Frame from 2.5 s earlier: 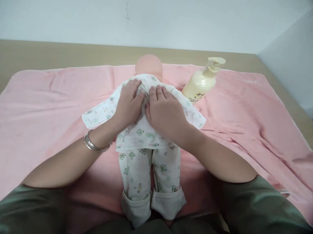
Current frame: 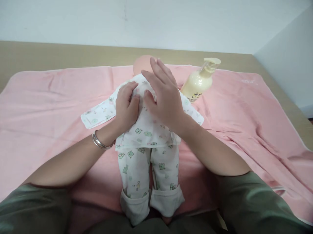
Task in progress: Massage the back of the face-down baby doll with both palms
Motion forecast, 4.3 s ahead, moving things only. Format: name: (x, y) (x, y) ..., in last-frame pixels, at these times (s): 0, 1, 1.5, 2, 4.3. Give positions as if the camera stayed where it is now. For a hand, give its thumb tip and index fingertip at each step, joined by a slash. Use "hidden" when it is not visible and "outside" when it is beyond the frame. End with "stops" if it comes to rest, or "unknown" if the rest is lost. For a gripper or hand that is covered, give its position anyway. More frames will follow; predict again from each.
left hand: (138, 94)/(140, 84) (137, 95)/(141, 84) (166, 47)/(177, 48) (193, 38)/(209, 38) (98, 49)/(146, 58)
right hand: (150, 92)/(138, 75) (159, 79)/(151, 52) outside (191, 38)/(183, 48) (102, 140)/(84, 99)

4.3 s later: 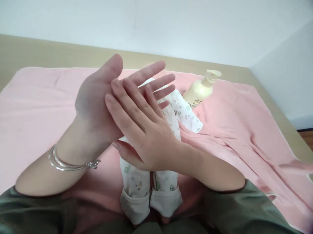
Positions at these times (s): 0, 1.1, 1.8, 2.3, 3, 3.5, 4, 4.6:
left hand: (117, 56)/(158, 66) (137, 93)/(145, 88) (136, 92)/(145, 87) (136, 93)/(145, 88) (149, 103)/(150, 89) (147, 96)/(147, 86) (145, 92)/(147, 85) (144, 93)/(147, 86)
right hand: (114, 138)/(100, 99) (144, 108)/(142, 91) (144, 108)/(142, 91) (136, 126)/(137, 105) (153, 97)/(156, 83) (153, 101)/(156, 85) (150, 102)/(154, 87) (150, 105)/(154, 90)

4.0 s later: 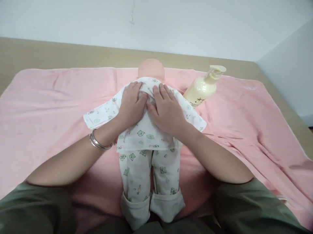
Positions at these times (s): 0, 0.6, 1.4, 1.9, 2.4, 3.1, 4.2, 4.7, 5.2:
left hand: (144, 91)/(146, 83) (143, 93)/(146, 85) (147, 98)/(148, 86) (143, 93)/(143, 84) (142, 90)/(146, 86) (144, 95)/(144, 82) (146, 94)/(144, 84) (146, 90)/(147, 82) (146, 98)/(147, 83)

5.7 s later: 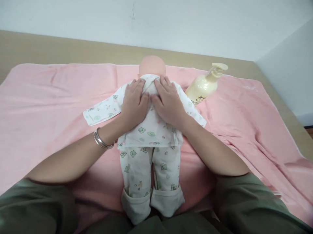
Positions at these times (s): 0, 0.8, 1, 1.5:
right hand: (153, 95)/(152, 80) (155, 97)/(148, 78) (154, 99)/(146, 85) (155, 97)/(149, 80)

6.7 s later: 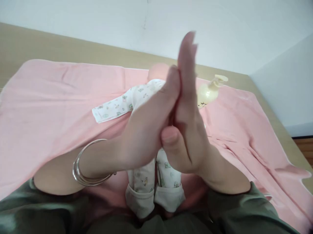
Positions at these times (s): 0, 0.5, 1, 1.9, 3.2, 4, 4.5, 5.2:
left hand: (163, 69)/(207, 70) (151, 91)/(158, 87) (149, 93)/(155, 88) (149, 94)/(155, 88) (151, 93)/(154, 86) (154, 96)/(155, 87) (150, 96)/(155, 86) (151, 97)/(155, 86)
right hand: (152, 109)/(158, 43) (158, 107)/(150, 96) (155, 108)/(153, 91) (154, 109)/(154, 92) (156, 110)/(158, 94) (162, 102)/(161, 90) (159, 106)/(163, 93) (159, 100)/(159, 85)

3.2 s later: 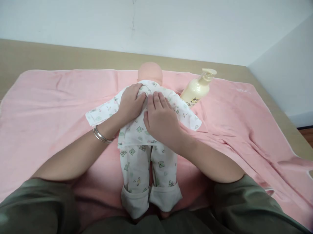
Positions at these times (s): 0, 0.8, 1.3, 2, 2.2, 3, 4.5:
left hand: (142, 92)/(145, 86) (145, 96)/(146, 87) (142, 96)/(146, 86) (142, 96)/(146, 86) (146, 100)/(148, 87) (150, 101)/(149, 88) (145, 93)/(146, 86)
right hand: (147, 109)/(149, 93) (152, 101)/(153, 89) (150, 105)/(153, 92) (150, 100)/(150, 85) (151, 99)/(151, 83) (154, 94)/(155, 83) (149, 98)/(149, 83)

